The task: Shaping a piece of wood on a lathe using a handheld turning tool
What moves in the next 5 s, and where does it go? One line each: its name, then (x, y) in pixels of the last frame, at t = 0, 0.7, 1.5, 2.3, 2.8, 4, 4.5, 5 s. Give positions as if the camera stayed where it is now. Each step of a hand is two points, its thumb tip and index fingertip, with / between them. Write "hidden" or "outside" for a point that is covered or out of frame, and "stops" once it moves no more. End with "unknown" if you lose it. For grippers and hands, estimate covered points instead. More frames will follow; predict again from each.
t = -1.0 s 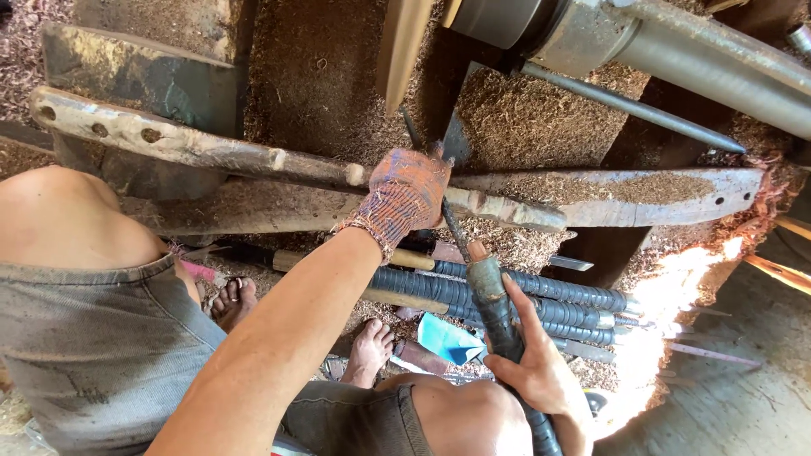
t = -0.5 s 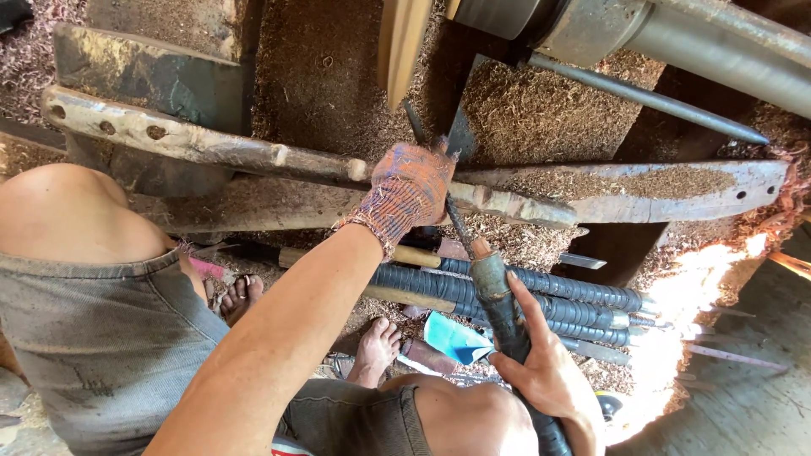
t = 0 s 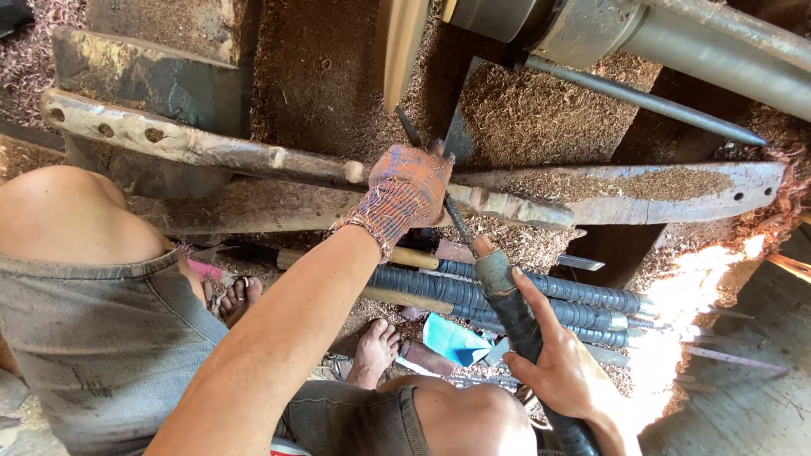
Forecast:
turning tool with black wrapped handle: (497, 279) (502, 273) (498, 275) (487, 281) (497, 279) (508, 268) (511, 267) (496, 278)
left hand: (436, 201)/(441, 169) (435, 204)/(437, 177) (435, 206)/(435, 184) (437, 200)/(438, 179) (434, 201)/(437, 176) (433, 199)/(434, 186) (432, 200)/(432, 190) (437, 203)/(439, 181)
right hand: (510, 360)/(516, 272) (521, 356)/(521, 266) (512, 360)/(519, 272) (492, 361)/(507, 276) (508, 360)/(515, 275) (531, 356)/(527, 264) (537, 355)/(528, 260) (507, 360)/(517, 273)

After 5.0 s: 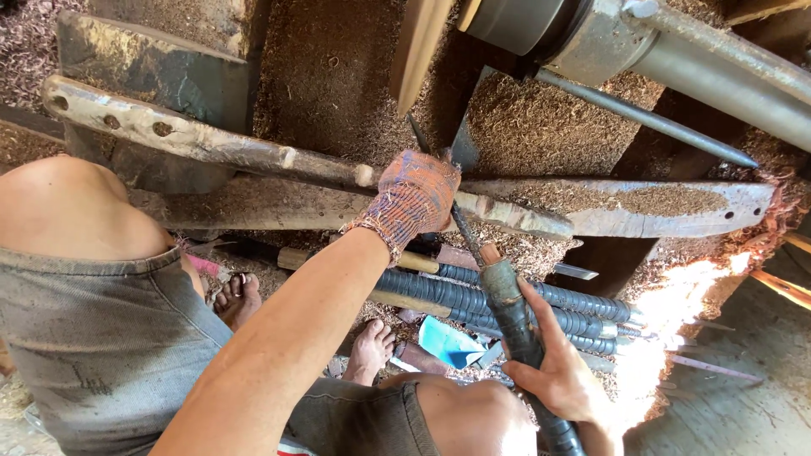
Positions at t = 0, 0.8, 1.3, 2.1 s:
right hand: (507, 368)/(520, 282) (502, 366)/(516, 282) (517, 366)/(523, 280) (529, 363)/(528, 276)

